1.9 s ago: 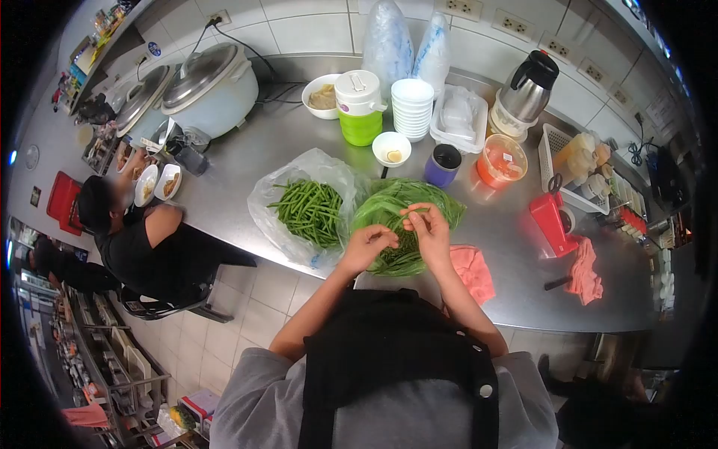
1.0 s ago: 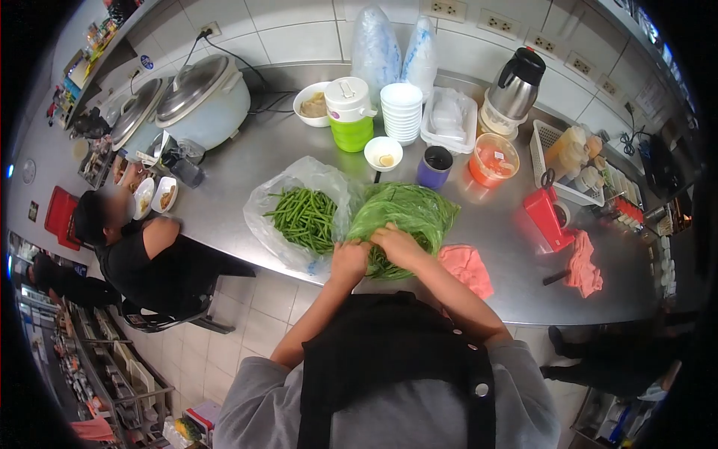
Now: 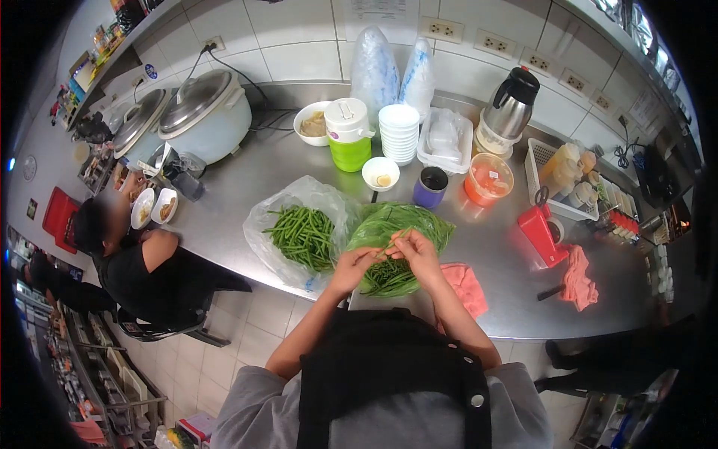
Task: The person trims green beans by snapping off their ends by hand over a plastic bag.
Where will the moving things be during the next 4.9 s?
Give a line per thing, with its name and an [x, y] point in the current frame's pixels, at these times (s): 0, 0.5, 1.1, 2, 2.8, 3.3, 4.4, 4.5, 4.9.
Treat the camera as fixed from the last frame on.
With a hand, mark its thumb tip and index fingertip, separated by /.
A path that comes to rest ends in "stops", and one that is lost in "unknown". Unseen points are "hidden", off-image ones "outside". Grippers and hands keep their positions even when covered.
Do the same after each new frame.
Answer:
left hand: [374, 255]/[380, 252] [382, 264]/[385, 264] [364, 267]/[371, 258] [381, 263]/[381, 260] [364, 275]/[368, 268] [374, 272]/[373, 263] [362, 248]/[364, 247] [368, 250]/[373, 246] [379, 259]/[384, 257]
right hand: [398, 240]/[394, 238] [402, 241]/[399, 238] [388, 263]/[394, 258] [394, 267]/[389, 261] [363, 262]/[367, 253] [383, 267]/[385, 264] [397, 245]/[392, 244] [406, 237]/[399, 234] [407, 239]/[401, 236]

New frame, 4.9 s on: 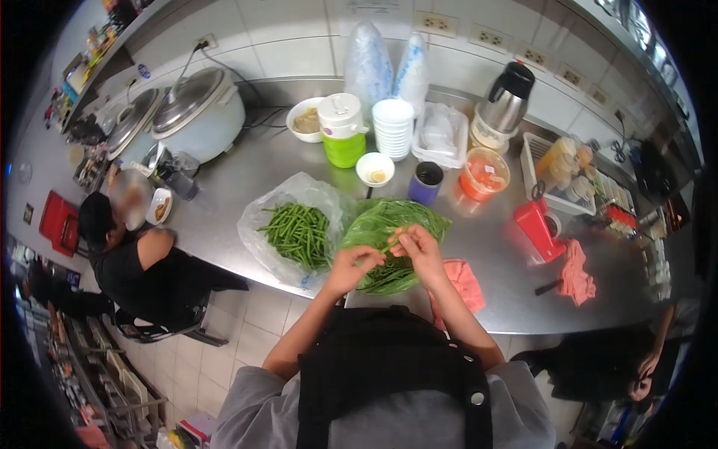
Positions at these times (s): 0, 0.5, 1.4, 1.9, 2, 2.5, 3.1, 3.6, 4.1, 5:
green bean: [387, 247] [332, 229] hidden hidden hidden hidden hidden hidden hidden hidden
green bean: hidden hidden [375, 263] [375, 257] [376, 257] [390, 245] [418, 271] hidden hidden hidden
green bean: hidden hidden hidden hidden hidden hidden hidden hidden [373, 259] [389, 247]
left hand: [375, 256]/[379, 254] [373, 274]/[369, 270] [366, 271]/[363, 269] [367, 264]/[365, 262] [368, 267]/[367, 266] [376, 255]/[384, 257] [367, 272]/[365, 269] [368, 279]/[368, 277] [367, 265]/[367, 264] [381, 267]/[384, 266]
right hand: [402, 235]/[397, 233] [358, 245]/[356, 239] [385, 268]/[384, 263] [386, 264]/[386, 258] [386, 264]/[385, 258] [405, 228]/[397, 229] [394, 259]/[385, 250] [381, 283]/[381, 279] [380, 260]/[378, 251] [395, 243]/[393, 240]

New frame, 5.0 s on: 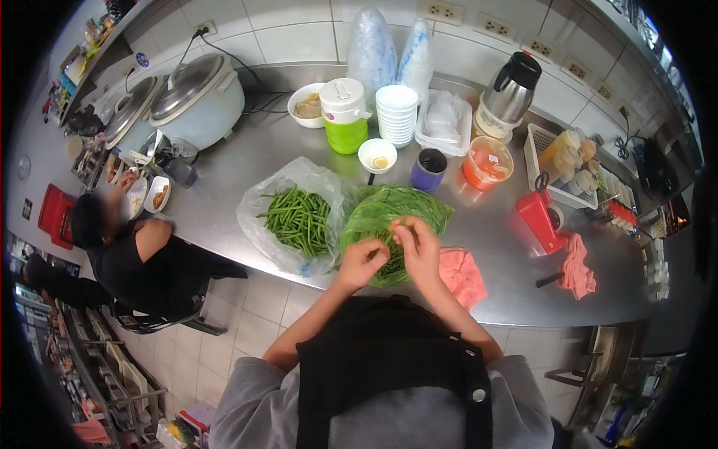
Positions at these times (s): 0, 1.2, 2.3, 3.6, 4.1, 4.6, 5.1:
left hand: [383, 255]/[386, 254] [364, 233]/[367, 232] [368, 252]/[366, 247] [372, 229]/[374, 227] [383, 245]/[387, 239] [381, 251]/[376, 250] [378, 250]/[377, 244]
right hand: [398, 230]/[396, 227] [394, 239]/[392, 238] [407, 234]/[404, 229] [391, 234]/[389, 228] [408, 207]/[407, 204] [394, 229]/[391, 226] [357, 225]/[355, 212]

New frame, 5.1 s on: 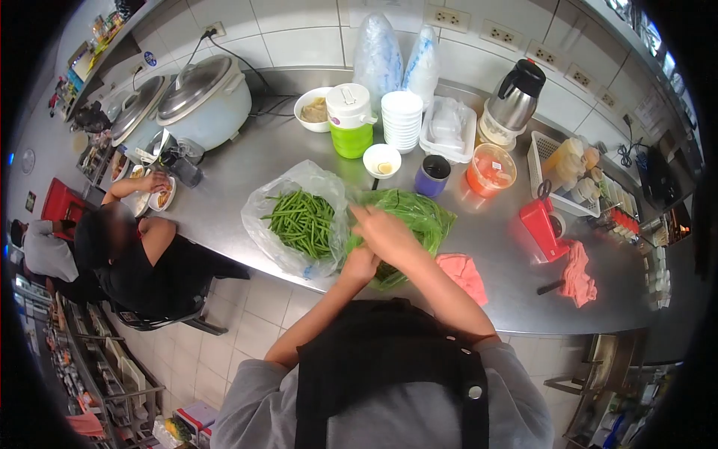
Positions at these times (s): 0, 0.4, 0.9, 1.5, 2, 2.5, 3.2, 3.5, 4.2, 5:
left hand: [380, 254]/[379, 248] [381, 249]/[381, 245] [373, 238]/[379, 237] [388, 255]/[388, 257] [372, 258]/[376, 245] [374, 229]/[388, 210] [374, 237]/[375, 236] [385, 242]/[392, 242] [387, 258]/[389, 253] [390, 264]/[394, 260]
right hand: [360, 229]/[358, 216] [402, 251]/[400, 249] [398, 238]/[390, 246] [403, 230]/[395, 229] [339, 222]/[333, 208] [399, 243]/[402, 234] [395, 237]/[393, 238] [403, 224]/[398, 221] [359, 239]/[354, 231] [413, 267]/[409, 260]

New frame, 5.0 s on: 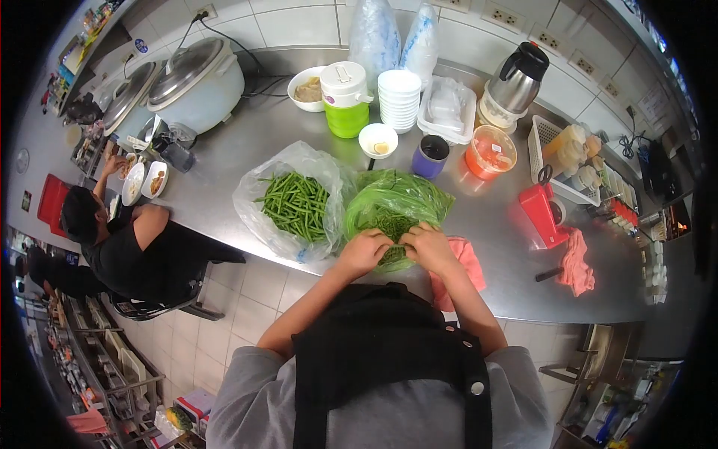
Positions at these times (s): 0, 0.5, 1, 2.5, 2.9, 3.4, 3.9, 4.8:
green bean: [397, 245] [389, 233] [384, 224] hidden hidden hidden hidden hidden
left hand: [386, 247]/[390, 243] [373, 236]/[373, 234] [376, 228]/[374, 227] [370, 231]/[376, 222] [380, 222]/[381, 216] [367, 214]/[376, 214] [382, 232]/[387, 231] [368, 221]/[372, 210]
right hand: [410, 250]/[406, 243] [409, 238]/[406, 230] [394, 230]/[393, 222] [405, 215]/[402, 214] [396, 220]/[395, 217] [406, 200]/[400, 198] [401, 207]/[399, 203] [390, 211]/[385, 205]

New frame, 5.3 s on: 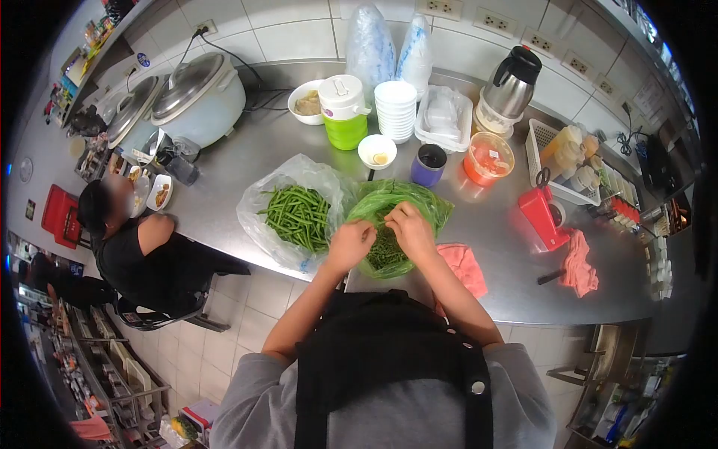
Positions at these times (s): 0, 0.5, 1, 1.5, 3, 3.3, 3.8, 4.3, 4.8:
green bean: hidden hidden hidden hidden hidden hidden hidden [379, 229] [392, 221]
left hand: [373, 231]/[370, 229] [382, 230]/[385, 231] [385, 247]/[385, 243] [360, 243]/[363, 239] [379, 238]/[382, 240] [379, 257]/[377, 255] [357, 243]/[360, 240] [367, 235]/[371, 228] [373, 231]/[382, 231]
right hand: [389, 224]/[391, 219] [400, 215]/[396, 213] [398, 217]/[395, 216] [388, 229]/[382, 225] [410, 204]/[406, 201] [395, 212]/[393, 205] [388, 229]/[387, 225] [391, 232]/[389, 228] [407, 206]/[405, 203]

